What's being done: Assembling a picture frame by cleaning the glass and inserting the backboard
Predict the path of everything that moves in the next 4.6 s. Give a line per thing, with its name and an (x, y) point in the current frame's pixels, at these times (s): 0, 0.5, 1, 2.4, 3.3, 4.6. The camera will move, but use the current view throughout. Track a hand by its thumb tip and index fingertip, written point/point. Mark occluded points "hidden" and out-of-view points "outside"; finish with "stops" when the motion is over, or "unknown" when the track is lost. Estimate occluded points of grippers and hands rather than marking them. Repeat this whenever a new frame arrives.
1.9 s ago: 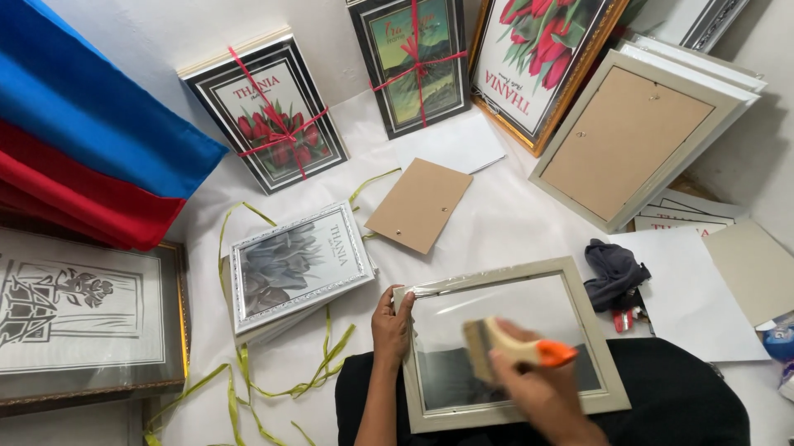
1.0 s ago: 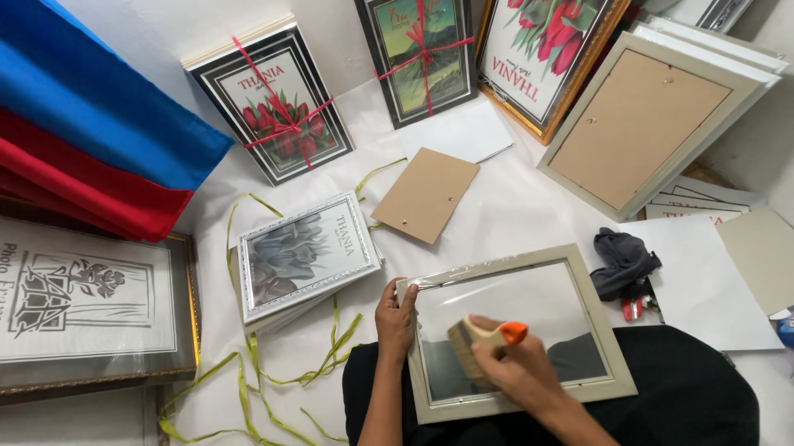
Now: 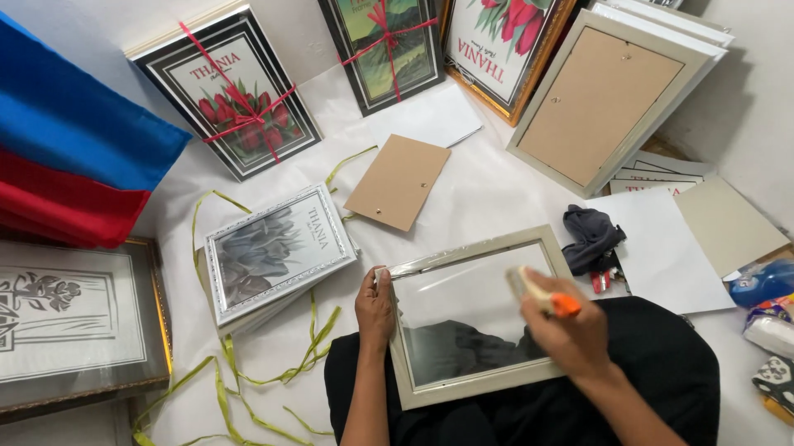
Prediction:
orange-tipped paintbrush: (538, 295) (439, 323) (546, 290) (571, 285) (461, 306) (532, 258)
left hand: (384, 273)/(389, 268) (376, 276)/(392, 272) (388, 275)/(391, 270) (398, 275)/(393, 268) stops
right hand: (527, 301)/(530, 276) (441, 325)/(415, 314) (540, 306)/(532, 278) (563, 285)/(569, 261) (450, 313)/(449, 287) (573, 243)/(575, 229)

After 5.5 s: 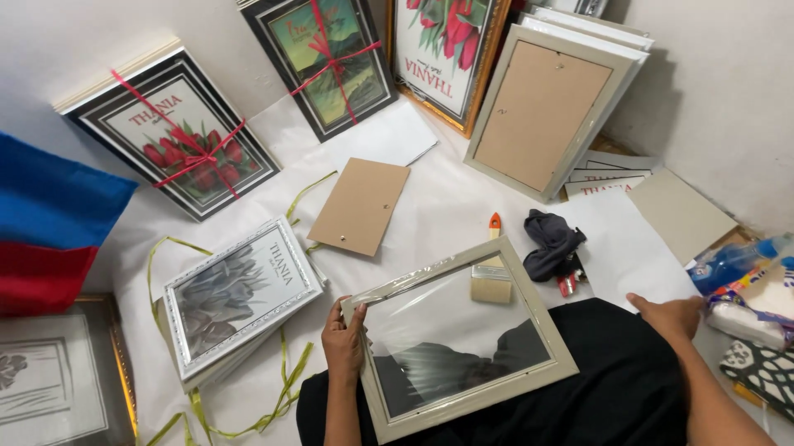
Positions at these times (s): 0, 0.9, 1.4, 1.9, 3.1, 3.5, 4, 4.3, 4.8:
beige picture frame with glass: (455, 337) (462, 340) (465, 336) (458, 334) (439, 314) (441, 321) (445, 329) (452, 331) (455, 337)
white paper sheet: (624, 248) (439, 186) (408, 219) (390, 203) (384, 150) stops
small brown backing board: (359, 206) (359, 206) (359, 206) (359, 206) (359, 206) (356, 209) (371, 216) (321, 238) (306, 258)
right hand: (632, 297)/(689, 307) (461, 191)/(473, 145) (453, 184)/(459, 187) (440, 187)/(437, 179) (428, 160)/(440, 153) (370, 233)/(375, 244) (366, 244)/(366, 254) (318, 282)/(321, 289) (346, 282)/(356, 288)

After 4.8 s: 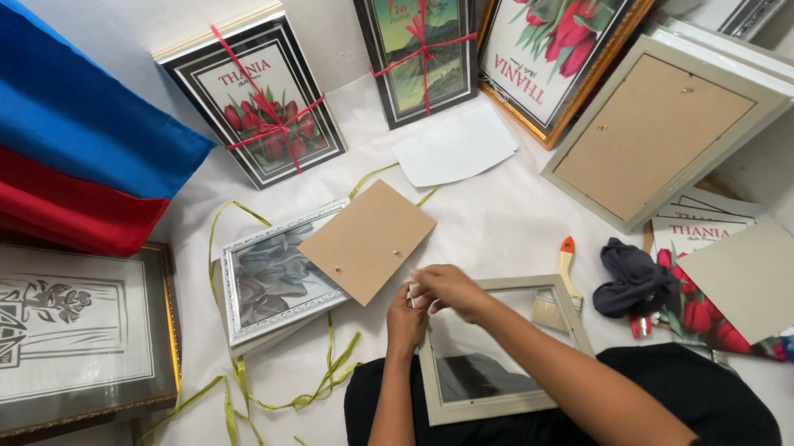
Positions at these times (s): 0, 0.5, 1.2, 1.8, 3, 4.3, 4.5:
beige picture frame with glass: (506, 348) (499, 348) (495, 313) (507, 300) (505, 310) (512, 313) (512, 313)
left hand: (429, 300)/(417, 284) (428, 296)/(415, 286) (410, 275)/(395, 277) (438, 286)/(411, 272) (450, 351)/(440, 336) (511, 416)/(489, 398) (511, 408)/(492, 395)
right hand: (410, 272)/(415, 280) (555, 310)/(577, 319) (547, 276)/(557, 278) (545, 286)/(568, 272) (572, 345)/(588, 326) (554, 395)/(564, 374) (546, 382)/(544, 365)

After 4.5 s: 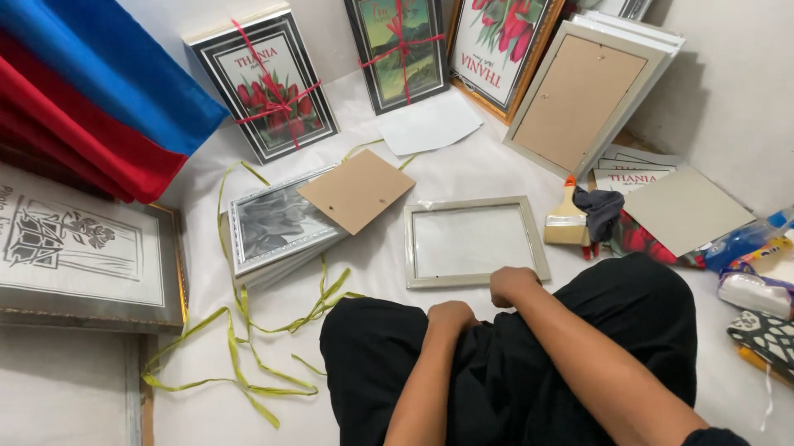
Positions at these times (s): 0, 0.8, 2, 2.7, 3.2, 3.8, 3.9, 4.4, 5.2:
beige picture frame with glass: (474, 242) (470, 242) (468, 233) (469, 225) (469, 225) (469, 225) (469, 225) (469, 223) (466, 216)
tulip print sheet with grey back: (633, 216) (630, 216) (632, 203) (469, 142) (458, 214) (469, 242) (469, 241) (465, 238) (463, 235)
left hand: (476, 323)/(461, 320) (409, 256)/(394, 242) (406, 252)/(391, 239) (415, 249)/(379, 225) (401, 243)/(402, 244) (413, 264)/(410, 267) (415, 267)/(412, 269) (409, 263)/(401, 259) (412, 267)/(396, 270)
right hand: (504, 299)/(504, 290) (612, 230)/(621, 235) (622, 218)/(626, 229) (508, 205)/(492, 186) (510, 199)/(529, 189) (522, 256)/(529, 244) (520, 256)/(531, 241) (512, 261)/(527, 240) (513, 252)/(529, 238)

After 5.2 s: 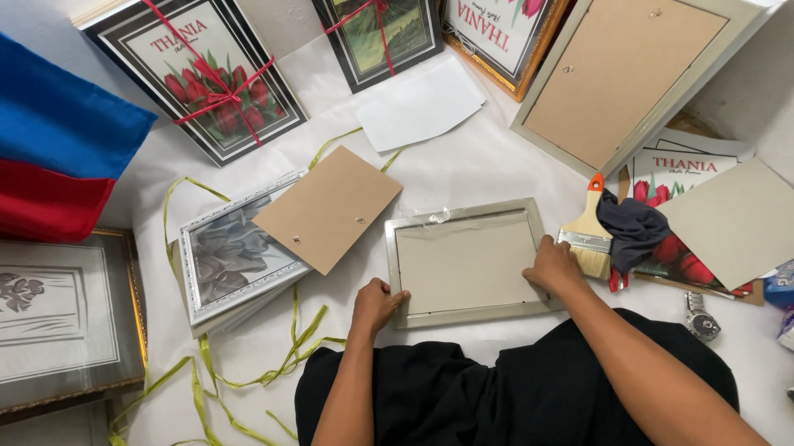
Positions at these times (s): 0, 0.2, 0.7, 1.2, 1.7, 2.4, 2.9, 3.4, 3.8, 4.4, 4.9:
orange-tipped paintbrush: (587, 233) (587, 233) (587, 233) (584, 223) (536, 224) (550, 247) (447, 278) (480, 252) (530, 234) (533, 248) (516, 250)
right hand: (529, 270)/(548, 248) (529, 270)/(549, 248) (527, 268)/(547, 248) (570, 233)/(607, 214) (534, 221)/(549, 223) (539, 248)/(552, 243) (445, 280)/(445, 258) (484, 253)/(480, 237) (520, 227)/(531, 227) (530, 250)/(540, 247) (502, 243)/(513, 245)

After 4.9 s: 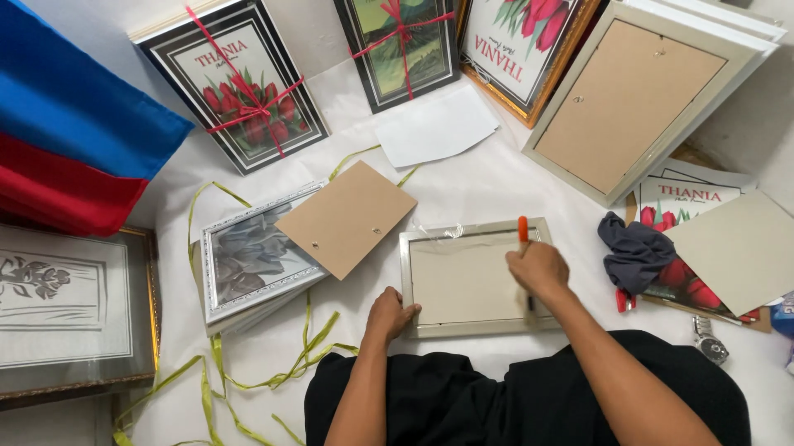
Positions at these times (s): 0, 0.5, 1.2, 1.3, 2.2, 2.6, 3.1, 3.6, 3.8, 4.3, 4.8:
orange-tipped paintbrush: (526, 265) (577, 263) (597, 286) stops
right hand: (511, 259)/(521, 262) (570, 254)/(588, 242) (504, 249)/(503, 221) (503, 247)/(503, 221) (502, 247)/(508, 228) (503, 252)/(508, 242) (513, 246)/(513, 233) (474, 228)/(471, 217) (479, 223)/(472, 210) (484, 229)/(482, 226) (506, 313)/(502, 294)

